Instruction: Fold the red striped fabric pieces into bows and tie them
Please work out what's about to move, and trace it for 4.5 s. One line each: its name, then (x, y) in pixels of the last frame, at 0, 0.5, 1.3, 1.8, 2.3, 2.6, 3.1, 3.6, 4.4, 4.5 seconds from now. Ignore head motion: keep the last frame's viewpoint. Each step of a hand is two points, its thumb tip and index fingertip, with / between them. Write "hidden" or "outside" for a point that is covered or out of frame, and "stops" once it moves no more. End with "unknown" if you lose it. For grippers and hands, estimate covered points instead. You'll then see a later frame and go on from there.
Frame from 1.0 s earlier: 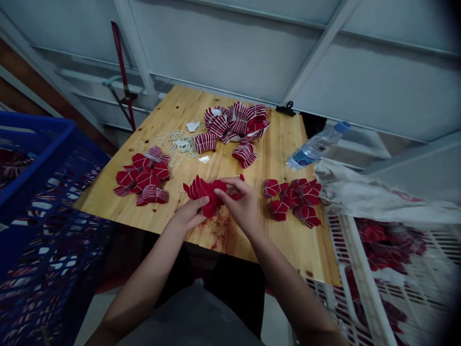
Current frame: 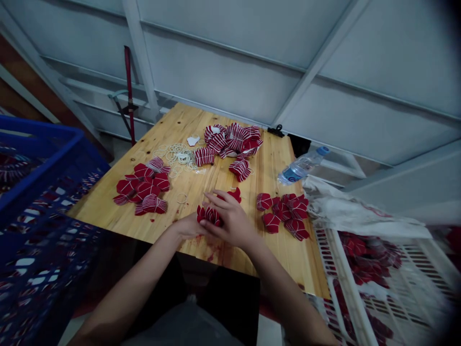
stack of red striped fabric pieces: (209, 215) (210, 220) (202, 229) (204, 224) (200, 222) (192, 214) (148, 214) (178, 202) (209, 217) (210, 219)
white elastic band: hidden (180, 204) (180, 204) (180, 204) (180, 204) (180, 204) (181, 205) (194, 205) (226, 206) (209, 222)
left hand: (216, 235)/(218, 220) (214, 236)/(216, 224) (208, 252)/(212, 230) unknown
right hand: (201, 227)/(199, 205) (198, 225)/(190, 205) (193, 232)/(182, 207) (193, 232)/(186, 223) (190, 227)/(197, 227) (188, 208)/(190, 214) (183, 201)/(185, 203) (188, 194)/(191, 193) (216, 224)/(208, 200) (210, 229)/(205, 216)

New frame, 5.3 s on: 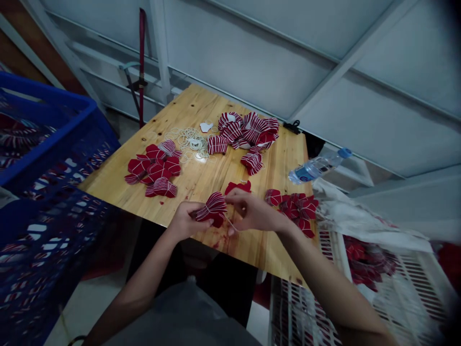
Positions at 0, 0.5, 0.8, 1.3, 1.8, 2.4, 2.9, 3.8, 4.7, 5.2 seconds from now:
stack of red striped fabric pieces: (212, 210) (211, 213) (209, 219) (208, 231) (208, 218) (203, 207) (198, 209) (164, 210) (176, 233) (178, 198)
white elastic band: (224, 217) (212, 213) (217, 218) (229, 231) (219, 215) (203, 205) (201, 209) hidden (181, 218) (177, 197)
left hand: (216, 221)/(212, 216) (212, 226)/(210, 209) (206, 224)/(219, 188) (210, 247)/(216, 235) (213, 212)/(214, 222) (209, 213)/(201, 208) (194, 213)/(196, 204) (148, 207)/(169, 195) (179, 214)/(176, 220) (152, 176)/(175, 181)
right hand: (222, 231)/(216, 208) (213, 222)/(211, 214) (211, 221)/(204, 208) (233, 223)/(250, 222) (242, 222)/(225, 207) (192, 236)/(206, 204) (205, 215)/(207, 198) (171, 224)/(171, 206) (190, 216)/(190, 220) (176, 215)/(180, 189)

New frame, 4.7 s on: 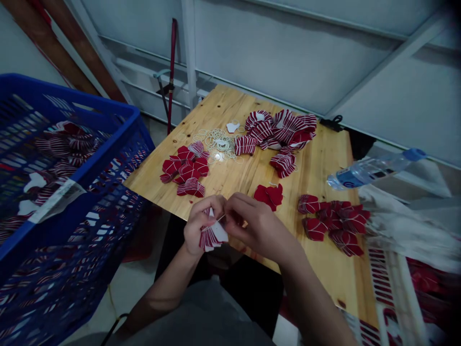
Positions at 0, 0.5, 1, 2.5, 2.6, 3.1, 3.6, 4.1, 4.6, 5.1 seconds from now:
stack of red striped fabric pieces: (212, 235) (213, 200) (185, 159) stops
stack of red striped fabric pieces: (269, 196) (269, 196) (269, 196) (267, 194) (268, 192) (311, 196) (270, 222) (269, 230) (267, 239) (262, 238)
white elastic band: (218, 220) (214, 199) hidden hidden hidden hidden hidden hidden hidden hidden
left hand: (218, 217)/(214, 222) (191, 177)/(209, 183) (186, 162)/(185, 154) (271, 201)/(266, 191) (268, 197)/(262, 186) (273, 204)/(272, 199) (277, 221)/(267, 222) (282, 241)/(279, 227) (275, 262)/(281, 245) (276, 266)/(278, 219)
right hand: (226, 219)/(226, 223) (212, 217)/(215, 191) (225, 188)/(225, 183) (261, 205)/(263, 186) (264, 201)/(267, 181) (302, 203)/(314, 184) (257, 236)/(260, 203) (253, 247)/(263, 206) (257, 250)/(260, 219) (257, 250)/(253, 224)

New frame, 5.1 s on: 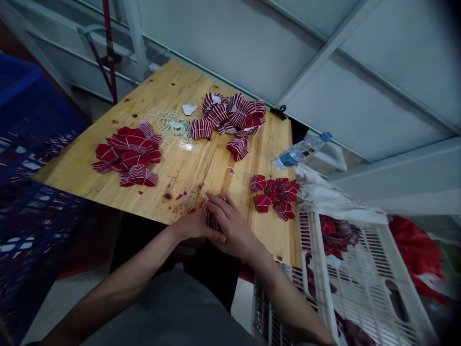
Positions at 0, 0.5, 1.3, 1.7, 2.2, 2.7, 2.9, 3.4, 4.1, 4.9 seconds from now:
stack of red striped fabric pieces: (213, 218) (209, 216) (218, 220) (211, 226) (212, 214) (213, 223) (218, 223) (216, 223) (215, 208) (198, 187)
left hand: (224, 241)/(230, 199) (222, 238)/(215, 185) (219, 236)/(226, 201) (209, 241)/(225, 222) (227, 236)/(232, 209) (227, 247)/(231, 220) (228, 245)/(230, 215) (217, 230)/(224, 219) (209, 220)/(216, 193) (207, 192)/(201, 189)
right hand: (210, 230)/(205, 206) (204, 227)/(201, 202) (207, 230)/(217, 211) (207, 231)/(201, 211) (209, 229)/(203, 203) (205, 252)/(212, 210) (223, 217)/(228, 187) (208, 212)/(203, 199) (228, 190)/(221, 201) (235, 192)/(235, 188)

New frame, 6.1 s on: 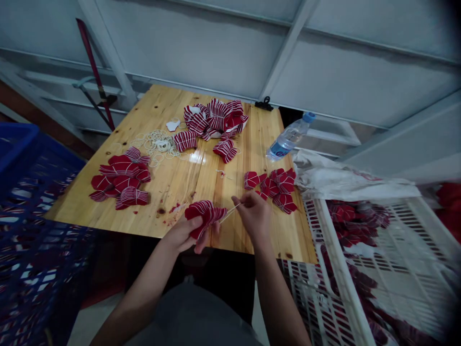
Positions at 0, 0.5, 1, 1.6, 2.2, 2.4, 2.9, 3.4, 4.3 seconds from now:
stack of red striped fabric pieces: (205, 214) (206, 208) (196, 202) (192, 209) (189, 213) (190, 214) (198, 215) (203, 217) (200, 239)
white elastic band: (230, 211) (222, 212) (205, 201) (199, 209) (200, 208) (188, 215) (194, 215) (198, 215) (205, 243)
left hand: (201, 216)/(212, 221) (215, 217)/(214, 206) (206, 212)/(204, 203) (198, 219)/(193, 212) (190, 222)/(189, 217) (189, 227)/(190, 221) (188, 219)/(186, 213) (209, 228)/(200, 204) (201, 236)/(205, 243)
right hand: (235, 197)/(243, 206) (205, 224)/(210, 196) (200, 207)/(194, 190) (203, 196)/(204, 190) (201, 197)/(195, 191) (184, 234)/(180, 200) (190, 222)/(188, 205) (210, 196)/(206, 210) (210, 232)/(220, 247)

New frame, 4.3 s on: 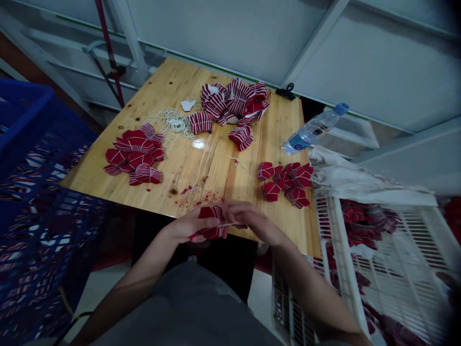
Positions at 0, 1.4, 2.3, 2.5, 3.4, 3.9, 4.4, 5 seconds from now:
stack of red striped fabric pieces: (210, 222) (223, 219) (246, 178) (268, 173) stops
stack of red striped fabric pieces: (241, 136) (241, 136) (241, 136) (241, 136) (235, 143) (215, 154) (215, 153) (214, 148)
left hand: (219, 218)/(220, 226) (215, 226)/(218, 197) (262, 172)/(259, 184) (287, 172)/(281, 164) (241, 152)/(251, 126) (225, 163)/(220, 139) (220, 157)/(219, 145) (216, 159)/(216, 136)
right hand: (231, 214)/(238, 230) (217, 228)/(216, 218) (268, 178)/(258, 183) (291, 166)/(285, 173) (251, 151)/(249, 157) (219, 156)/(225, 160) (220, 150)/(225, 151) (219, 147)/(224, 146)

